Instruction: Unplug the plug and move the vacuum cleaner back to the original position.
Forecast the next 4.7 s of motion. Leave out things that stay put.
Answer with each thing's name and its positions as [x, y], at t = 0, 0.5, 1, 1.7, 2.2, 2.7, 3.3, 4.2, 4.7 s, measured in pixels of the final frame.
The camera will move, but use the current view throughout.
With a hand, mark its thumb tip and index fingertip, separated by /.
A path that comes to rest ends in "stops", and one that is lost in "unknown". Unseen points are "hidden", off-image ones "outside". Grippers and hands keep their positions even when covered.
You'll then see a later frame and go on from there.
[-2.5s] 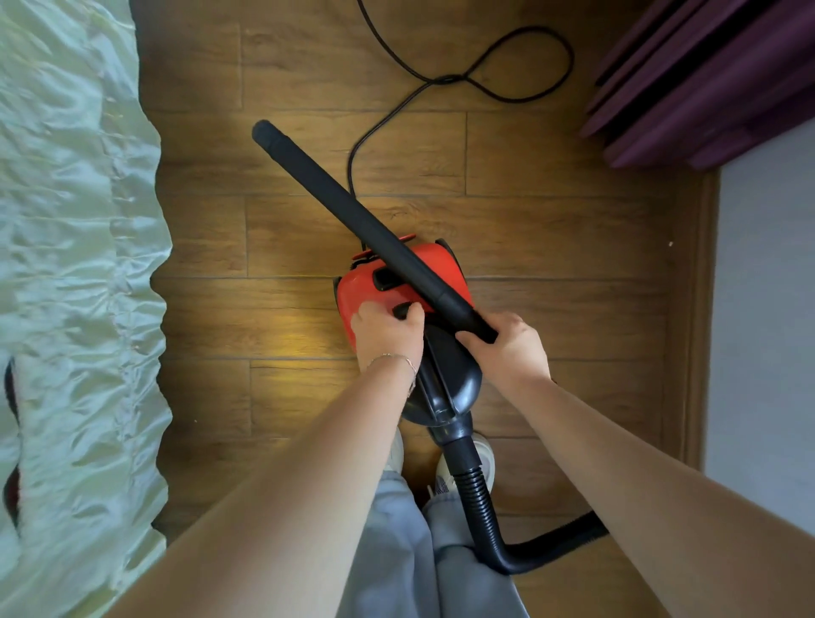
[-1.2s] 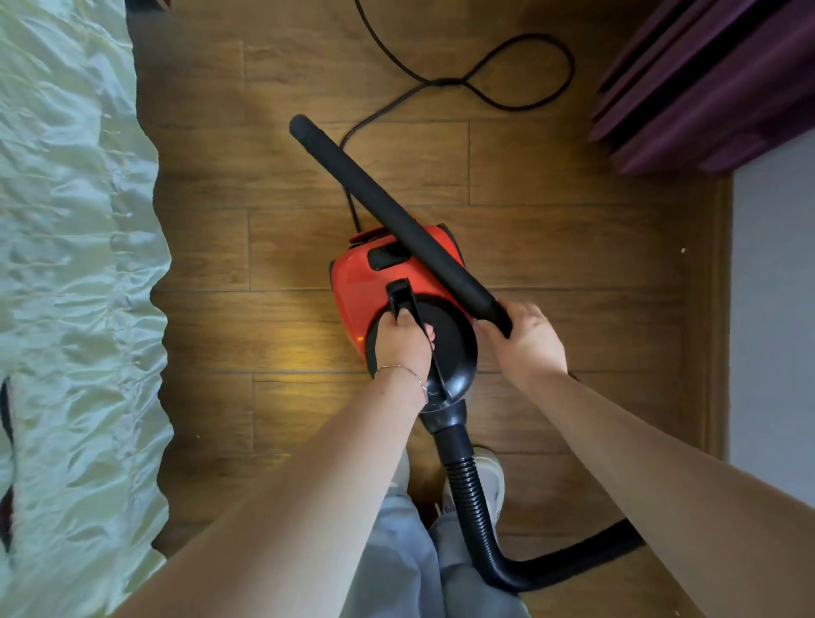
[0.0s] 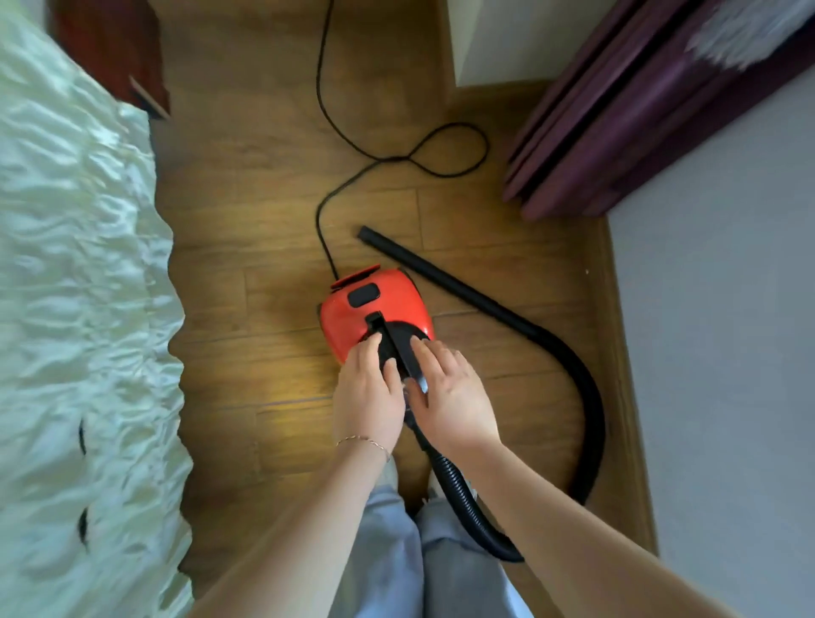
black power cord with plug: [382, 159] [382, 159] [382, 159] [382, 159] [382, 159] [382, 159] [348, 27] outside [356, 1]
left hand: [386, 359]/[377, 334] [119, 117]/[132, 12] unknown
right hand: [413, 380]/[418, 338] [484, 323]/[519, 176] unknown

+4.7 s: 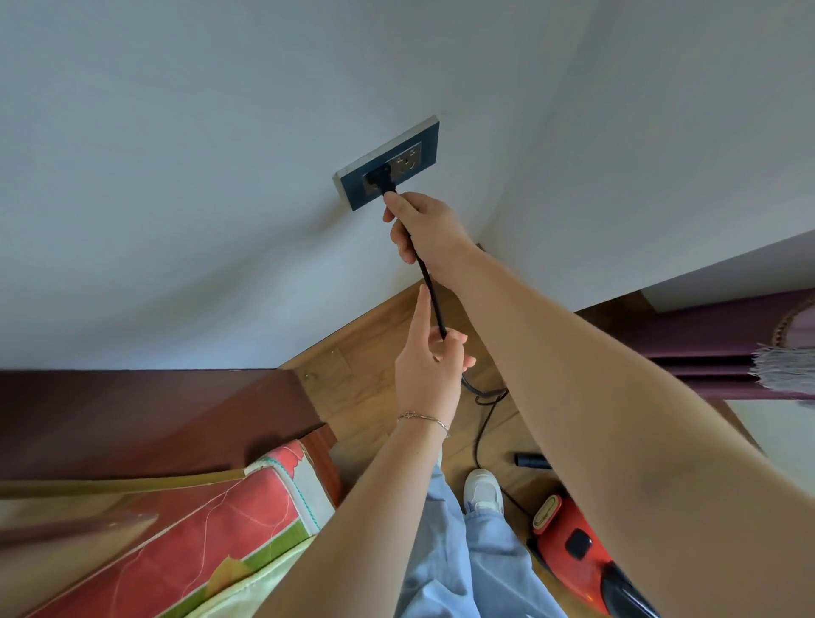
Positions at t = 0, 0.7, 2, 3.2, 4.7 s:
black power cord with plug: [433, 299] [443, 282] [480, 354] [487, 435] [495, 420]
left hand: [454, 328]/[426, 283] [459, 329]/[430, 275] [522, 412]/[523, 372] [530, 453]/[528, 447] [532, 443]/[531, 445]
right hand: [387, 194]/[383, 223] [394, 195]/[391, 221] [505, 291]/[491, 308] [594, 459]/[592, 463] [586, 463]/[585, 464]

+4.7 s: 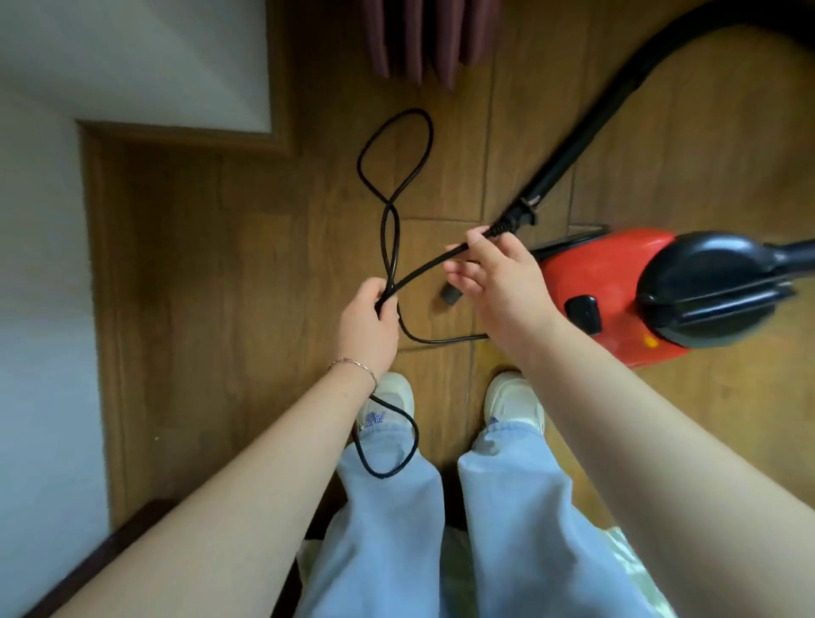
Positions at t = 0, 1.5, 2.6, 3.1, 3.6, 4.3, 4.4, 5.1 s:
red and black vacuum cleaner: [656, 293] [656, 293] [656, 293] [624, 286] [635, 295] [629, 295] [628, 293] [762, 361]
black vacuum hose with wand: [560, 159] [560, 159] [560, 159] [560, 159] [560, 159] [539, 193] [544, 194] outside
black power cord with plug: [414, 274] outside [753, 289] [728, 296] [708, 300] [720, 296] [725, 295] outside
left hand: [389, 292]/[394, 294] [813, 283]/[811, 283] [709, 300]/[700, 286] [685, 303]/[670, 291] [659, 260]/[641, 272] [533, 220]/[503, 206] [533, 222]/[504, 209] outside/[767, 158]
right hand: [469, 232]/[467, 236] outside [735, 296]/[738, 292] [702, 301]/[717, 289] [714, 283]/[698, 278] [728, 289]/[710, 273] [726, 290]/[710, 274] outside

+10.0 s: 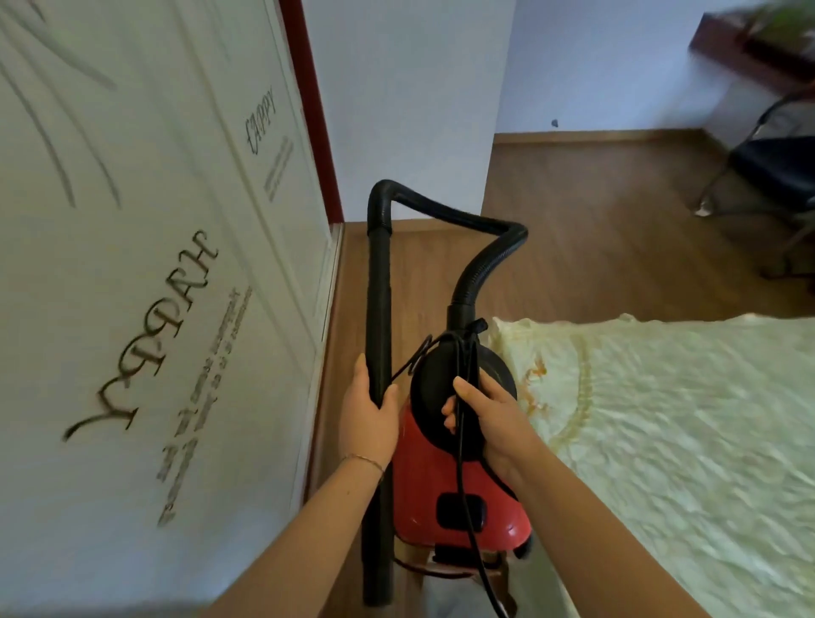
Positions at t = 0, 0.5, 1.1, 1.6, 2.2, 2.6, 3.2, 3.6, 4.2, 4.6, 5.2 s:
red and black vacuum cleaner: [461, 446] [482, 261] [481, 158] [530, 121] [581, 88] [605, 62] [632, 47] [616, 44] [601, 47] [590, 68] [569, 112]
black vacuum hose with wand: [378, 376] [421, 225] [446, 139] [503, 101] [560, 72] [584, 54] [614, 39] [607, 34] [594, 33] [584, 60] [563, 102]
black power cord with plug: [463, 401] [483, 232] [490, 141] [541, 107] [591, 75] [617, 51] [637, 40] [619, 40] [601, 46] [591, 67] [568, 111]
left hand: [393, 378]/[361, 345] [430, 224]/[407, 205] [452, 137]/[442, 125] [508, 101]/[505, 92] [565, 70]/[560, 64] [589, 53]/[583, 47] [616, 39]/[610, 33] [608, 35]/[603, 29] [592, 35]/[591, 29] [581, 63]/[583, 57] [562, 102]/[564, 100]
right hand: [451, 379]/[442, 368] [476, 217]/[469, 215] [489, 128]/[487, 128] [539, 100]/[540, 98] [591, 66]/[591, 70] [617, 46]/[615, 46] [639, 33]/[637, 35] [621, 35]/[619, 36] [604, 40]/[603, 43] [593, 65]/[592, 65] [572, 110]/[571, 110]

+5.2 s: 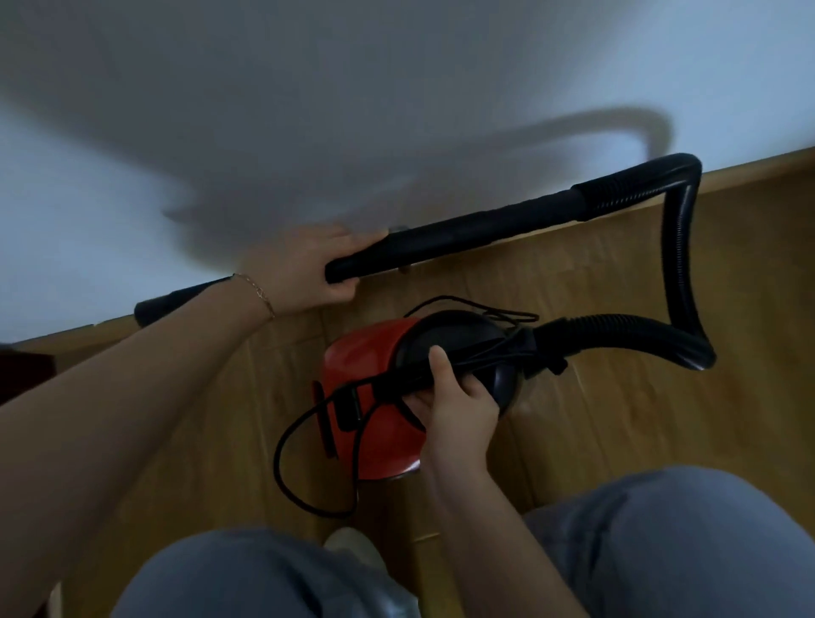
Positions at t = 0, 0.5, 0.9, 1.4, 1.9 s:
red and black vacuum cleaner: [414, 391] [406, 366] [398, 338] stops
black vacuum hose with wand: [376, 257] [374, 256] [385, 251] [381, 243] [386, 242]
black power cord with plug: [407, 372] [396, 343] [382, 308] [380, 314] [382, 316]
left hand: [359, 276]/[384, 224] [357, 275]/[372, 234] [366, 266]/[381, 228] [357, 258]/[368, 226] [365, 254]/[368, 228]
right hand: [434, 351]/[426, 354] [412, 326]/[405, 331] [399, 289]/[394, 294] [399, 296]/[396, 303] [400, 298]/[399, 303]

